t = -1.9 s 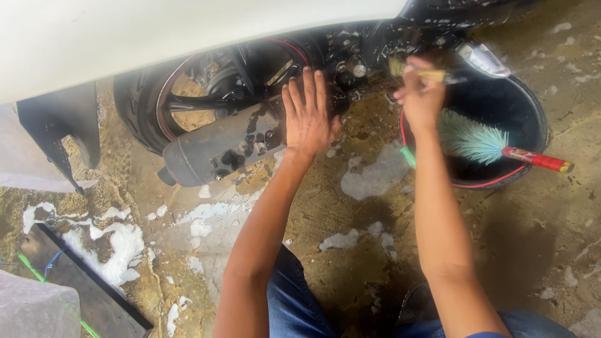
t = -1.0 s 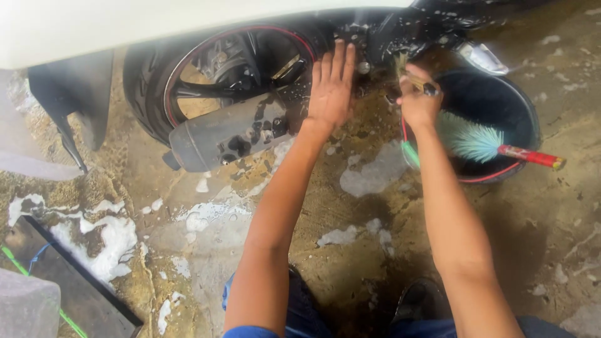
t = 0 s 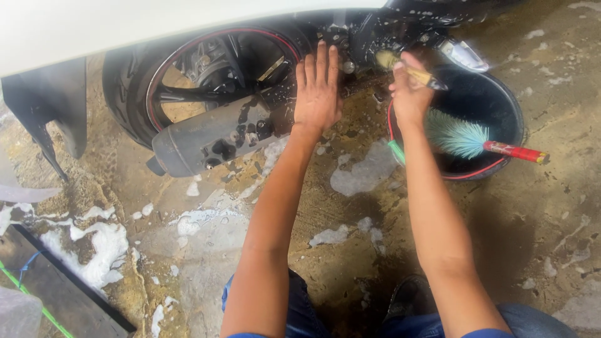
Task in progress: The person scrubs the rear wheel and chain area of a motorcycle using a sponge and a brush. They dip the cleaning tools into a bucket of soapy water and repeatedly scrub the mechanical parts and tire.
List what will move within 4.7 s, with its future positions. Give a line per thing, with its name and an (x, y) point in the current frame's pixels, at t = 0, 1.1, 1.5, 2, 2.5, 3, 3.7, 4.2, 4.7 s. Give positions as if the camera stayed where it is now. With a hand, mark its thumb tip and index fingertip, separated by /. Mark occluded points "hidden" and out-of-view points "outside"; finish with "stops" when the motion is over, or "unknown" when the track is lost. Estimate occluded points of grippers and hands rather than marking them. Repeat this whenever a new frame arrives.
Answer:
wooden-handled paintbrush: (412, 72) (392, 68) (389, 68) (398, 64) (391, 62) (389, 69) (416, 71) (407, 79) (401, 74)
right hand: (398, 66)/(402, 52) (384, 64)/(389, 47) (384, 62)/(392, 43) (388, 64)/(392, 46) (394, 56)/(390, 36) (382, 70)/(385, 52) (407, 68)/(415, 51) (395, 77)/(396, 62) (390, 73)/(392, 59)

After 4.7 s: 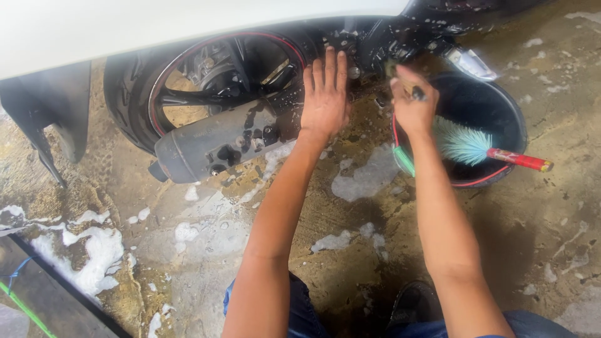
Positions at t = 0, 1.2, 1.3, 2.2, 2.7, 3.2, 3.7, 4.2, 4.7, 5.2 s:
wooden-handled paintbrush: (406, 82) (419, 85) (425, 81) (426, 73) (424, 73) (430, 70) (428, 77) (406, 78) (416, 70) (402, 78)
right hand: (394, 80)/(397, 67) (409, 83)/(411, 69) (418, 80)/(427, 65) (416, 66)/(423, 53) (415, 69)/(422, 55) (420, 65)/(425, 51) (417, 71)/(423, 57) (399, 77)/(407, 56) (410, 63)/(418, 45) (392, 76)/(400, 67)

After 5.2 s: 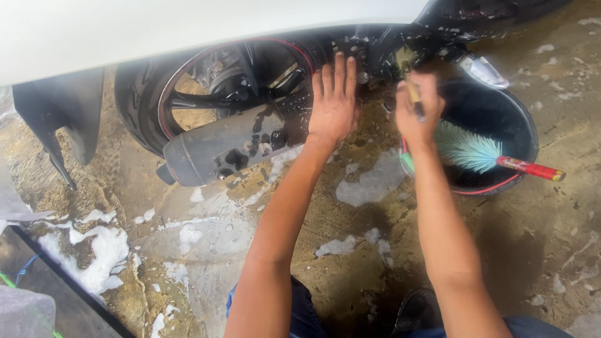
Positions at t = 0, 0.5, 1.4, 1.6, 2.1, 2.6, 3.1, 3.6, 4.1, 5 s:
wooden-handled paintbrush: (411, 86) (431, 82) (408, 90) (409, 86) (421, 86) (412, 87) (410, 86) (404, 80) (407, 74) (401, 71)
right hand: (401, 85)/(409, 75) (423, 69)/(431, 68) (403, 87)/(404, 82) (405, 84)/(406, 76) (419, 79)/(422, 73) (412, 84)/(410, 81) (409, 85)/(409, 75) (406, 85)/(401, 80) (412, 74)/(401, 57) (391, 70)/(392, 54)

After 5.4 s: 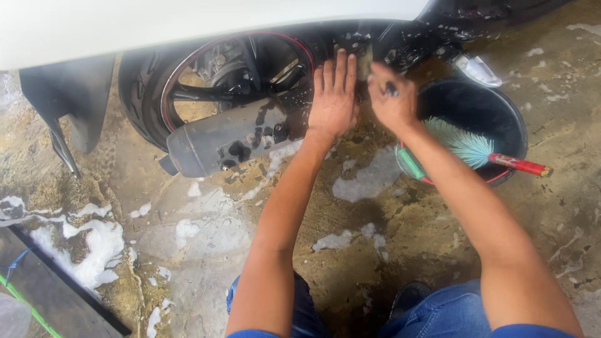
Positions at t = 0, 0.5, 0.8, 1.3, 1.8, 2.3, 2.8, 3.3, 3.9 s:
wooden-handled paintbrush: (378, 79) (382, 77) (378, 81) (393, 58) (384, 66) (379, 72) (382, 81) (388, 91) (383, 92)
left hand: (353, 101)/(348, 55) (353, 101)/(347, 55) (353, 101)/(346, 54) (353, 101)/(346, 57) (352, 105)/(342, 58) (351, 102)/(343, 57) (352, 104)/(343, 58) (347, 109)/(343, 60) (342, 121)/(337, 73)
right hand: (372, 80)/(374, 66) (374, 77)/(375, 66) (375, 84)/(374, 72) (378, 55)/(381, 36) (376, 69)/(375, 53) (371, 73)/(369, 55) (379, 82)/(378, 67) (384, 97)/(379, 90) (386, 99)/(380, 89)

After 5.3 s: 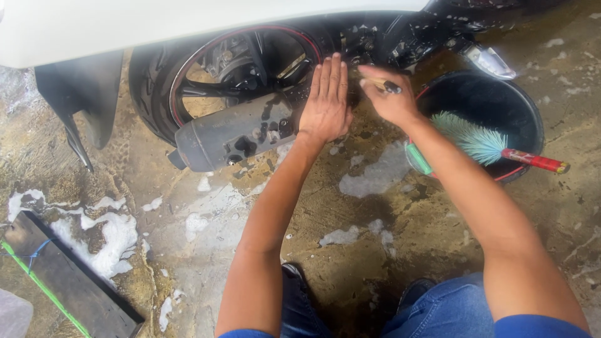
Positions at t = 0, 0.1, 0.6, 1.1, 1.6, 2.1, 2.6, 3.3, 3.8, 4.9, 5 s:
wooden-handled paintbrush: (379, 84) (375, 87) (388, 75) (383, 78) (379, 82) (370, 90) (382, 82) (391, 66) (381, 64) (376, 70) (379, 70)
right hand: (365, 83)/(360, 67) (368, 88)/(362, 73) (372, 72)/(374, 58) (374, 84)/(369, 73) (376, 83)/(371, 75) (376, 99)/(364, 80) (372, 83)/(368, 75) (377, 65)/(374, 52) (372, 64)/(370, 49) (369, 74)/(367, 59) (370, 72)/(367, 61)

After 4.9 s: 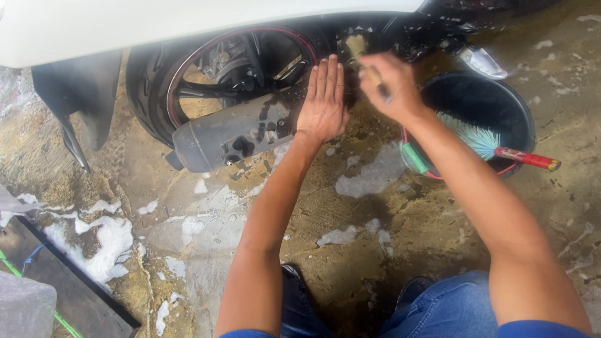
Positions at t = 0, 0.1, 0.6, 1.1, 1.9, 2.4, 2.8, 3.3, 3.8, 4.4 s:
wooden-handled paintbrush: (370, 70) (373, 70) (437, 97) (447, 156) (403, 150) (410, 144) (409, 89) (370, 85) (364, 80) (361, 78)
black bucket with red handle and green grip: (469, 126) (469, 126) (469, 126) (476, 130) (450, 145) (444, 147) stops
left hand: (345, 104)/(337, 64) (345, 104)/(338, 65) (379, 114)/(380, 78) (423, 153)/(408, 145) (385, 153)/(383, 150) (373, 142)/(371, 135) (343, 130)/(314, 80) (312, 135)/(280, 89) (314, 138)/(280, 89) (308, 138)/(278, 86)
right hand: (363, 75)/(360, 60) (364, 73)/(360, 62) (424, 107)/(426, 100) (438, 168)/(444, 168) (397, 158)/(399, 156) (401, 152)/(399, 154) (392, 97)/(395, 80) (361, 92)/(359, 82) (354, 80)/(353, 77) (358, 81)/(356, 75)

